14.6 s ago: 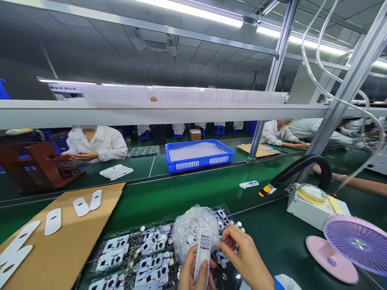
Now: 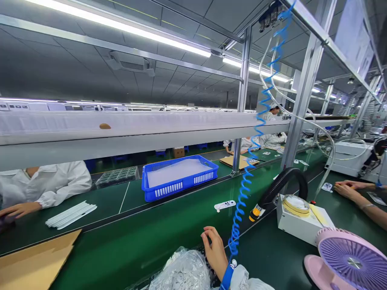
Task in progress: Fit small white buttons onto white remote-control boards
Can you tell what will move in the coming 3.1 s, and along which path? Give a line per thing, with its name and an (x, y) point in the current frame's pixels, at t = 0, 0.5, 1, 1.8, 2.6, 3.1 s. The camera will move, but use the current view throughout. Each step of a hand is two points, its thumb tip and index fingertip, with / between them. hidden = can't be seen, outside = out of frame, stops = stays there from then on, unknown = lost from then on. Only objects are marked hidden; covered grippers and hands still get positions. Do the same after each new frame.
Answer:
bunch of white remote-control shells: hidden hidden (207, 259) (245, 240) (249, 232) (248, 233)
right hand: (205, 234)/(202, 238) (208, 230)/(204, 236) (212, 248)/(205, 245) (252, 225)/(245, 224) (259, 223)/(246, 222) (259, 223)/(250, 225)

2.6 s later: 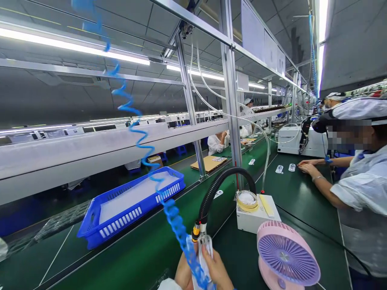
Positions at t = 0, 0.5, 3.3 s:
right hand: (204, 247)/(198, 246) (207, 246)/(203, 248) outside

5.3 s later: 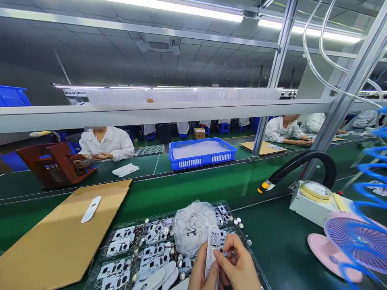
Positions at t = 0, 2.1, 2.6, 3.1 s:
white remote-control shell: (212, 252) hidden (193, 244) (193, 244)
small white circuit board: hidden (255, 200) (209, 211) (193, 238)
right hand: (215, 252)/(220, 255) (256, 198)/(254, 193) (220, 212)/(217, 207) (201, 237)/(204, 227)

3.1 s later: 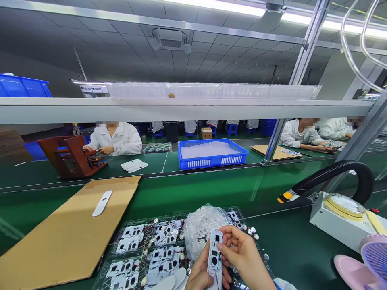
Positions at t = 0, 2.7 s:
white remote-control shell: (215, 258) (249, 191)
small white circuit board: (215, 251) (252, 191)
right hand: (217, 246)/(218, 235) (231, 274)/(227, 270)

